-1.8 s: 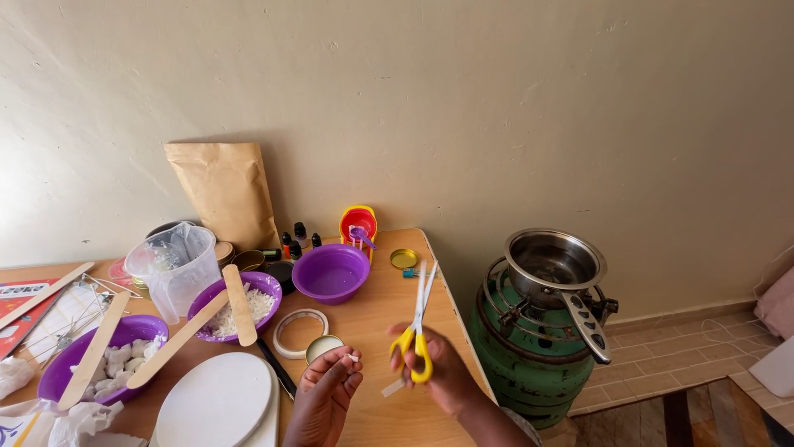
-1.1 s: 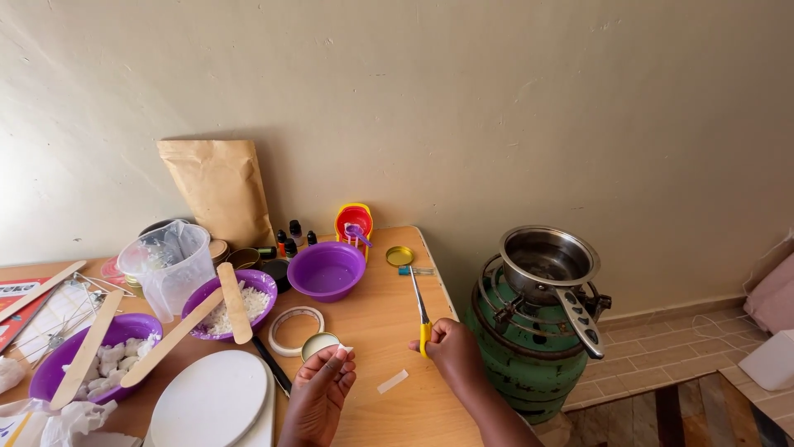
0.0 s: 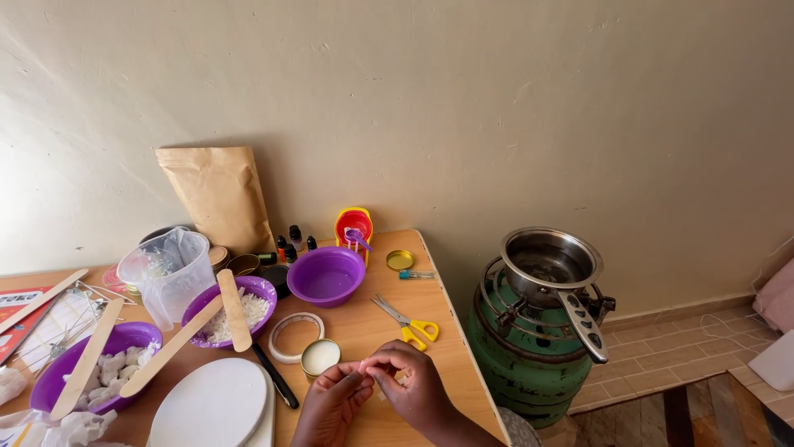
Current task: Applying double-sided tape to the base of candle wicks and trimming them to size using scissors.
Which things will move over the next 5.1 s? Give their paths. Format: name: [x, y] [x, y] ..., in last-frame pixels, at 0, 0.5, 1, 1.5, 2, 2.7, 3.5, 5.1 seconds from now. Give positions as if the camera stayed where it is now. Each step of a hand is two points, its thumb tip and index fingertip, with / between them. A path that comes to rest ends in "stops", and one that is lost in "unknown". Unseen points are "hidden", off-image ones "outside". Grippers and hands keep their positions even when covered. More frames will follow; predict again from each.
strip of double-sided tape: [386, 393] [386, 393] [386, 393] [386, 393] [386, 393] [386, 393] [386, 393] [394, 354]
short taped wick piece: [360, 368] [367, 365] [359, 368] [372, 366] [376, 373] hidden hidden hidden
left hand: [361, 371]/[363, 367] [366, 374]/[373, 365] [356, 367]/[358, 371] [372, 371]/[376, 362] [376, 375]/[379, 379] outside [29, 352]/outside unknown
right hand: [367, 368]/[362, 367] [372, 367]/[365, 363] [363, 379]/[365, 332] [372, 362]/[375, 369] [383, 355]/[369, 344] [387, 358]/[377, 363] [413, 358]/[403, 359] [400, 351]/[408, 352]

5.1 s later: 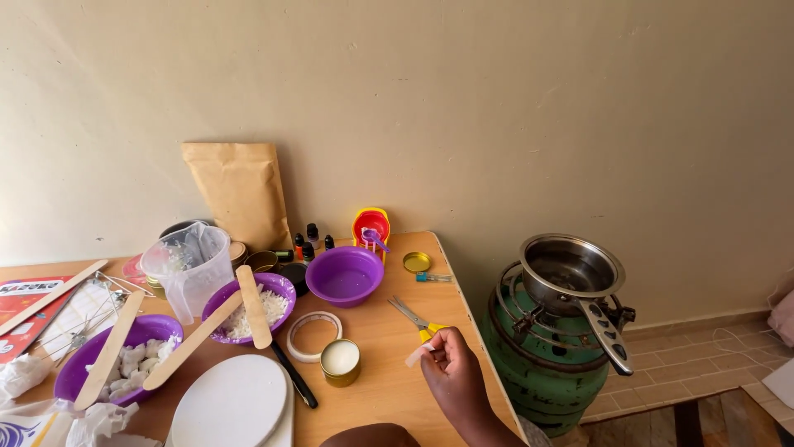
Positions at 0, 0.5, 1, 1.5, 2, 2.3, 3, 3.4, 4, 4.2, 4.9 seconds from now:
strip of double-sided tape: [418, 355] [432, 346] [435, 340] [443, 336] [402, 370] [400, 374] [405, 375] stops
candle wick with metal tab: hidden hidden hidden [387, 363] [392, 360] [396, 360] [400, 368] [402, 370] stops
right hand: [422, 352]/[430, 353] [422, 353]/[439, 347] [429, 348]/[446, 329] [443, 338]/[449, 331] [405, 367]/[408, 352] [402, 370]/[405, 350] [411, 356]/[406, 361] stops

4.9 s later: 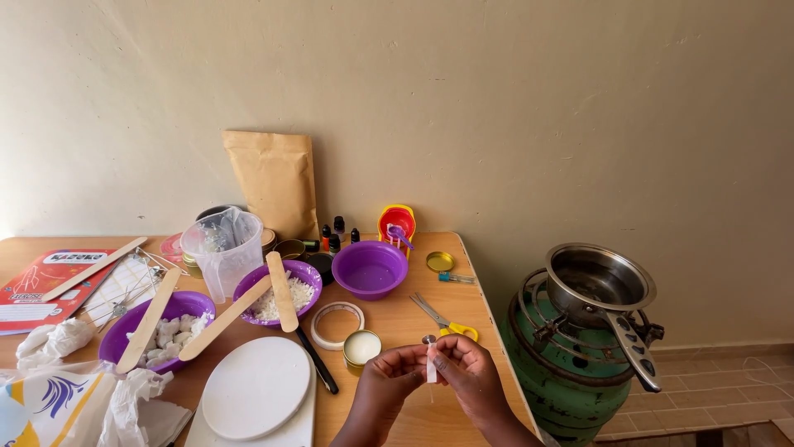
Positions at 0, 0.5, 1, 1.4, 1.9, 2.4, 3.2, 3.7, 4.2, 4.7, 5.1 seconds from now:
strip of double-sided tape: [432, 366] [426, 363] [420, 362] [418, 360] [414, 357] [410, 349] [410, 346] [431, 374] [437, 361] [437, 356] [430, 347]
candle wick with metal tab: [429, 363] [426, 363] [418, 364] [417, 361] [415, 365] [413, 364] [416, 361] [427, 380] [433, 373] [433, 370] [429, 361]
left hand: [432, 371]/[432, 351] [422, 354]/[425, 355] [418, 352]/[417, 357] [416, 349]/[415, 354] [408, 343]/[407, 353] [414, 354]/[410, 347] [415, 356]/[414, 351] [434, 373]/[438, 369] [436, 379]/[438, 379] [433, 376]/[436, 379] [429, 373]/[434, 367]
right hand: [433, 352]/[431, 353] [421, 364]/[425, 354] [412, 374]/[417, 360] [414, 372]/[425, 373] [413, 374]/[419, 380] [418, 367]/[409, 369] [429, 358]/[423, 360] [429, 355]/[430, 360] [438, 345]/[436, 352] [434, 353]/[437, 345] [432, 362]/[430, 338]

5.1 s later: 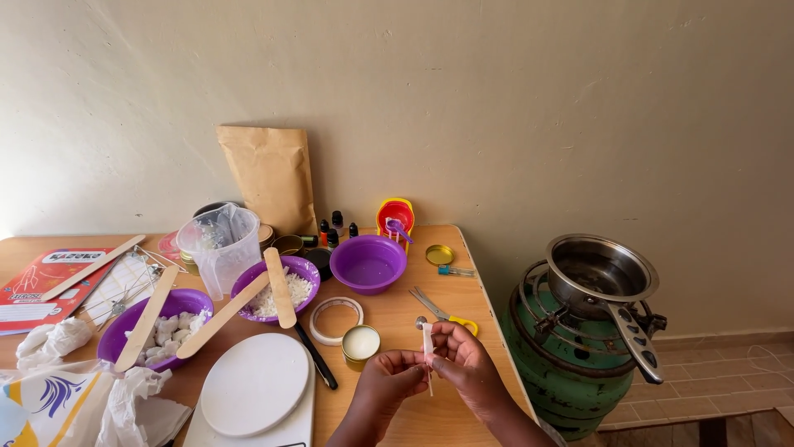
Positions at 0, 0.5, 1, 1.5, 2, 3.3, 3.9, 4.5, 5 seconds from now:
strip of double-sided tape: [428, 341] [428, 341] [431, 347] [434, 365] [430, 372] [432, 371] [416, 362] [412, 360] [414, 354]
candle wick with metal tab: [427, 356] [425, 356] [427, 357] [412, 343] [418, 341] [418, 341] [406, 340] [401, 336] [401, 333]
left hand: [427, 368]/[432, 362] [427, 366]/[432, 361] [429, 366]/[429, 366] [416, 353]/[417, 353] [422, 354]/[426, 350] [419, 355]/[424, 352] [408, 345]/[412, 349] [401, 340]/[406, 344] [402, 341]/[406, 341]
right hand: [429, 357]/[427, 333] [429, 357]/[428, 331] [436, 342]/[435, 336] [434, 351]/[432, 350] [424, 354]/[425, 358] [426, 351]/[425, 358] [415, 374]/[414, 355] [412, 384]/[408, 348] [416, 361]/[411, 359]

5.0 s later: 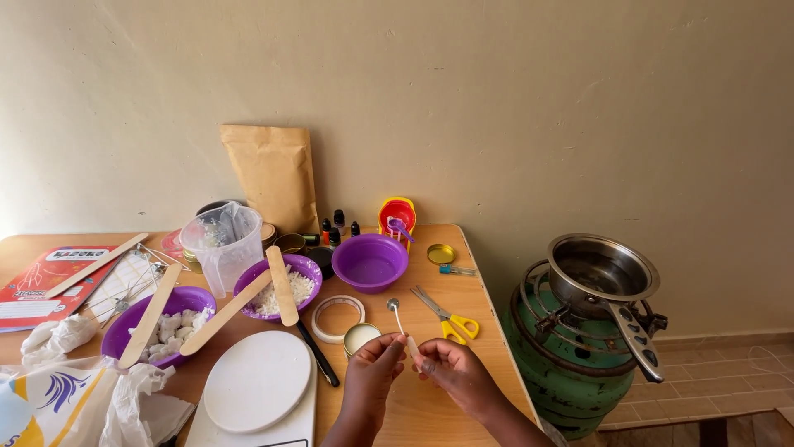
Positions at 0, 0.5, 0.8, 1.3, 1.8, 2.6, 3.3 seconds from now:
yellow-handled scissors: [447, 318] [447, 318] [445, 322] [455, 343] [453, 353] [459, 324] [402, 367]
strip of double-sided tape: [414, 353] [414, 354] [407, 363] [409, 341] [386, 335] [378, 329] [372, 330]
candle wick with metal tab: [402, 332] [403, 333] [410, 336] [415, 328] [399, 324] [390, 319] [380, 314]
left hand: [403, 339]/[407, 339] [412, 344]/[413, 345] [406, 348]/[412, 348] [407, 342]/[406, 338] [389, 331]/[391, 329] [380, 327]/[382, 326] [371, 326]/[372, 323]
right hand: [417, 359]/[411, 357] [424, 352]/[420, 349] [446, 345]/[447, 326] [460, 360]/[472, 359] [475, 367]/[470, 342] [453, 328]/[447, 325] [395, 412]/[402, 381]

